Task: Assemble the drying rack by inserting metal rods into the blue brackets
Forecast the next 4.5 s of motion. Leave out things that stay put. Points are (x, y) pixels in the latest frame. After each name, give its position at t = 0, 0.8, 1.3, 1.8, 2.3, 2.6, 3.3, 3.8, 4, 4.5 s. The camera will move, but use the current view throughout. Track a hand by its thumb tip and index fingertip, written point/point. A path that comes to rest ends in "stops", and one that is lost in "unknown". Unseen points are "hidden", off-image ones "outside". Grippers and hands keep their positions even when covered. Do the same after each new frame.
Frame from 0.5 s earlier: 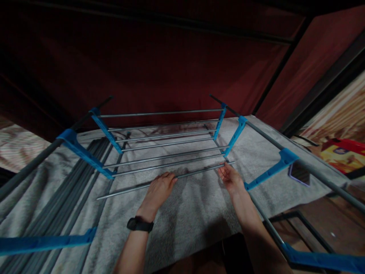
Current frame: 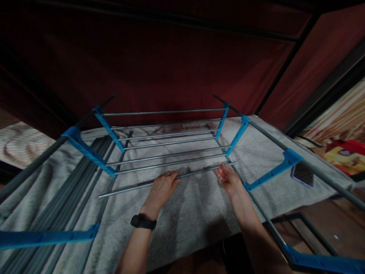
gray metal rod: (177, 177) (182, 177) (185, 176) (186, 177) (182, 176) (186, 174) stops
left hand: (178, 180)/(178, 179) (173, 183)/(177, 182) (172, 183)/(179, 181) (173, 183)/(180, 179) (167, 181)/(175, 178) (163, 181)/(169, 178) (160, 180)/(165, 178) stops

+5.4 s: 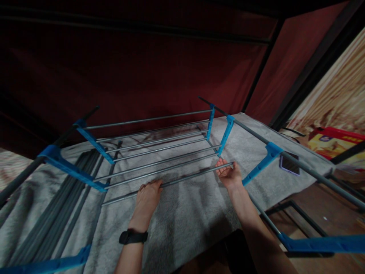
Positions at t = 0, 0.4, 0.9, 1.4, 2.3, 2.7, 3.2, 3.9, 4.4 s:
gray metal rod: (178, 180) (180, 181) (186, 179) (195, 174) (193, 174) (185, 175) (180, 175) (178, 177) (180, 174)
left hand: (160, 188)/(162, 185) (164, 190)/(168, 186) (167, 190)/(171, 187) (150, 188)/(152, 186) (134, 182)/(126, 181) (135, 180)/(134, 179) (151, 179)/(150, 178) (158, 183)/(157, 181) (154, 182)/(153, 177)
right hand: (233, 163)/(226, 160) (227, 164)/(221, 162) (216, 166)/(216, 164) (228, 166)/(227, 163) (227, 167)/(226, 164) (221, 167)/(219, 165) (213, 169)/(212, 167) (204, 166)/(205, 165) (218, 160)/(218, 161)

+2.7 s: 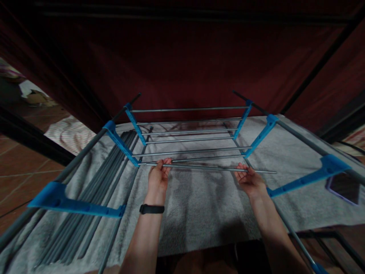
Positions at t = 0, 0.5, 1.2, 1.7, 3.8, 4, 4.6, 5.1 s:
gray metal rod: (208, 168) (202, 167) (201, 169) (204, 166) (176, 156) (169, 154) (164, 150) (156, 147)
left hand: (163, 162)/(162, 161) (177, 165)/(176, 163) (181, 170)/(181, 167) (177, 168)/(178, 163) (155, 148)/(159, 150) (157, 148)/(160, 149) (165, 149)/(165, 149) (168, 149)/(166, 147)
right hand: (247, 169)/(246, 166) (237, 170)/(238, 167) (229, 164)/(230, 163) (247, 161)/(247, 162) unknown

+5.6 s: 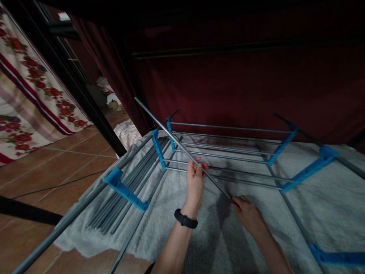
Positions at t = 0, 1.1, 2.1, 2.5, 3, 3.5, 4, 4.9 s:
gray metal rod: (189, 155) (212, 147) (216, 178) (214, 182) (217, 185) (218, 187) (216, 188) (217, 192)
left hand: (202, 164)/(200, 160) (213, 168)/(212, 163) (191, 177)/(198, 176) (193, 184)/(201, 181) (206, 187)/(205, 185) (208, 188)/(208, 189) (208, 189)/(209, 189) (212, 193)/(217, 194)
right hand: (234, 202)/(229, 200) (219, 205)/(212, 200) (256, 183)/(255, 180) (275, 183)/(275, 183) (281, 185)/(284, 190) (281, 187)/(280, 188) (285, 191)/(285, 190) (286, 194)/(287, 192)

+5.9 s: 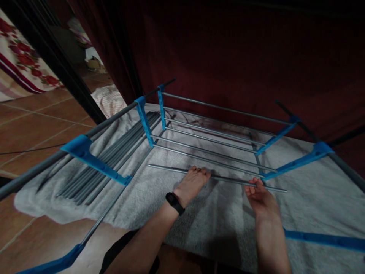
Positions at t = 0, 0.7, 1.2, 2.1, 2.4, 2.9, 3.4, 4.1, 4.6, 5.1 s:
gray metal rod: (208, 176) (212, 176) (204, 171) (202, 170) (202, 170) (202, 170) (203, 169) (200, 173) (198, 177) (196, 180)
left hand: (203, 179)/(210, 177) (196, 175)/(201, 175) (187, 169)/(192, 168) (183, 166)/(188, 167) (183, 167)/(188, 167) (183, 168)/(188, 167) (184, 165)/(190, 165) (184, 170)/(187, 170) (182, 174)/(186, 173) (181, 176)/(186, 176)
right hand: (254, 182)/(259, 181) (262, 188)/(266, 185) (261, 191)/(265, 186) (256, 183)/(260, 182) (256, 185)/(260, 183) (256, 186)/(261, 184) (257, 188)/(261, 184) stops

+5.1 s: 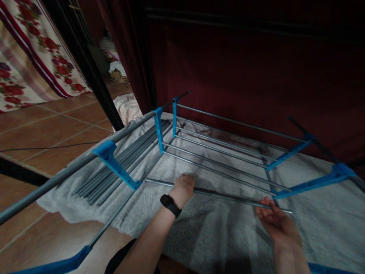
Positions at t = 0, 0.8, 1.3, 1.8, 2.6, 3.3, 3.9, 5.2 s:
gray metal rod: (203, 191) (212, 181) (210, 181) (208, 187) (213, 185) (219, 181) (211, 176) (211, 175)
left hand: (189, 185)/(193, 186) (193, 175)/(198, 175) (191, 175)/(196, 175) (189, 180)/(194, 180) (190, 179)/(198, 179) (199, 175)/(199, 175) (196, 172)/(198, 173) (196, 171)/(196, 171)
right hand: (269, 207)/(272, 203) (273, 209)/(277, 203) (269, 207)/(273, 201) (270, 208)/(273, 203) (278, 207)/(283, 205) (280, 199)/(281, 199) (274, 193)/(281, 195) (271, 192)/(277, 193)

